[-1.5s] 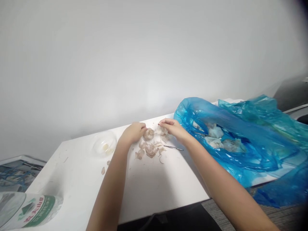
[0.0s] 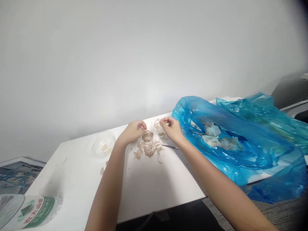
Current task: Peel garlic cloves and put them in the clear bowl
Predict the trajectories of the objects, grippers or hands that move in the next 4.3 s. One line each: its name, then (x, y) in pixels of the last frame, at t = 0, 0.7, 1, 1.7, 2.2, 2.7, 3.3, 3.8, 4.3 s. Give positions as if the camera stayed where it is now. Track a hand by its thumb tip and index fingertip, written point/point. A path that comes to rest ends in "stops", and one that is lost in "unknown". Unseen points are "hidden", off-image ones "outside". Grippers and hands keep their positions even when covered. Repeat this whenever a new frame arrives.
left hand: (145, 133)/(146, 132) (152, 125)/(152, 129) (153, 126)/(153, 128) (158, 130)/(154, 132) (162, 132)/(158, 132) unknown
right hand: (161, 121)/(161, 122) (155, 125)/(155, 123) (157, 123)/(157, 122) (154, 126)/(155, 129) (153, 126)/(155, 130) (154, 122)/(154, 126) (225, 158)/(216, 153) (167, 153)/(164, 152) (148, 147)/(147, 144)

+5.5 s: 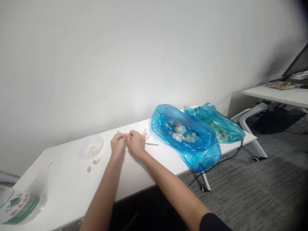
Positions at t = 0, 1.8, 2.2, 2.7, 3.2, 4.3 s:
right hand: (130, 136)/(129, 138) (86, 133)/(79, 121) (147, 115)/(136, 108) (198, 138)/(193, 138) (201, 152)/(192, 156) (198, 143)/(191, 122)

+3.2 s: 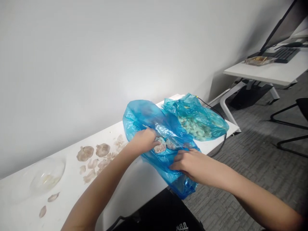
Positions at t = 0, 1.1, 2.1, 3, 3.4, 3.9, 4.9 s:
blue plastic bag: (162, 142) (163, 143) (163, 143) (159, 141) (158, 140) (158, 139) (166, 150)
large white garlic bulb: (160, 146) (154, 146) (150, 150) (160, 147) stops
pale papery garlic bulb: hidden hidden hidden (148, 125) (148, 124) (147, 124) (111, 176)
left hand: (159, 142)/(156, 142) (153, 141)/(155, 143) (143, 148)/(145, 147) (140, 130)/(142, 123) (147, 125)/(147, 120) (145, 120)/(144, 119) (108, 167)/(106, 173)
right hand: (181, 164)/(172, 170) (176, 158)/(166, 132) (158, 181)/(151, 170) (173, 143)/(166, 123) (176, 138)/(167, 115) (175, 134)/(169, 111) unknown

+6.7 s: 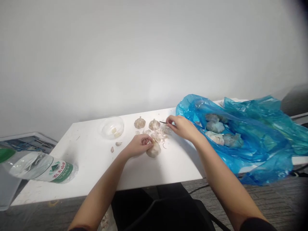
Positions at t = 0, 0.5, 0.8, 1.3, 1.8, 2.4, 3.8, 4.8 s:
metal tweezers: (166, 123) (161, 136) (160, 135) (160, 135) (160, 136) stops
left hand: (152, 146)/(153, 145) (153, 145)/(151, 145) (152, 145)/(151, 144) (152, 145)/(152, 144) (152, 145)/(151, 145) (152, 145)/(151, 144) (154, 141)/(155, 140) (153, 140)/(153, 140)
right hand: (169, 125)/(167, 125) (161, 139)/(158, 139) stops

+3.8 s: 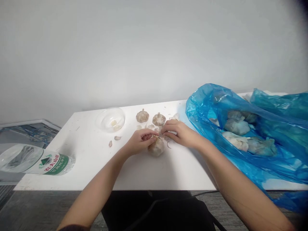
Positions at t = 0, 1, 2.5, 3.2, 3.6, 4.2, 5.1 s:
metal tweezers: (161, 135) (162, 135) (154, 134) (154, 134) (154, 135) (153, 142) (165, 134)
pale papery garlic bulb: (156, 147) (156, 146) (153, 140) stops
left hand: (157, 139)/(158, 136) (156, 137)/(155, 137) (145, 134)/(147, 133) (144, 135)/(147, 135) (144, 136)/(147, 136) (145, 136)/(144, 139) (142, 138)/(144, 140)
right hand: (165, 133)/(161, 136) (165, 134)/(162, 138) (157, 133)/(154, 135) (157, 134)/(156, 136) (157, 135)/(155, 138) (156, 139)/(155, 144) unknown

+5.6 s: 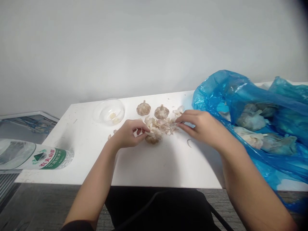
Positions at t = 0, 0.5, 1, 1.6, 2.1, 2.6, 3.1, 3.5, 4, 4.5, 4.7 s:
metal tweezers: (176, 124) (164, 135) (161, 137) (183, 115) (160, 133) (159, 133) (160, 134) (161, 136) (162, 143) (165, 141) (165, 136)
pale papery garlic bulb: (153, 135) (152, 135) (151, 134) (149, 131) (153, 134) (153, 134) (153, 134) (154, 135) (155, 135) (150, 129) (148, 127)
left hand: (145, 134)/(149, 134) (143, 133)/(147, 133) (143, 129)/(147, 131) (144, 127)/(145, 129) (146, 137)/(149, 136) (145, 137)/(151, 136) (147, 137)/(151, 136) (148, 138)/(152, 137) (148, 138)/(152, 137) (143, 124)/(145, 126) (141, 122)/(143, 124)
right hand: (179, 123)/(176, 125) (168, 135)/(165, 138) (165, 138)/(162, 144) (186, 116)/(184, 119) (163, 133)/(160, 135) (163, 134)/(160, 135) (163, 134)/(161, 136) (164, 136)/(160, 138) (167, 141)/(162, 146) (170, 139)/(168, 145) (171, 134)/(169, 138)

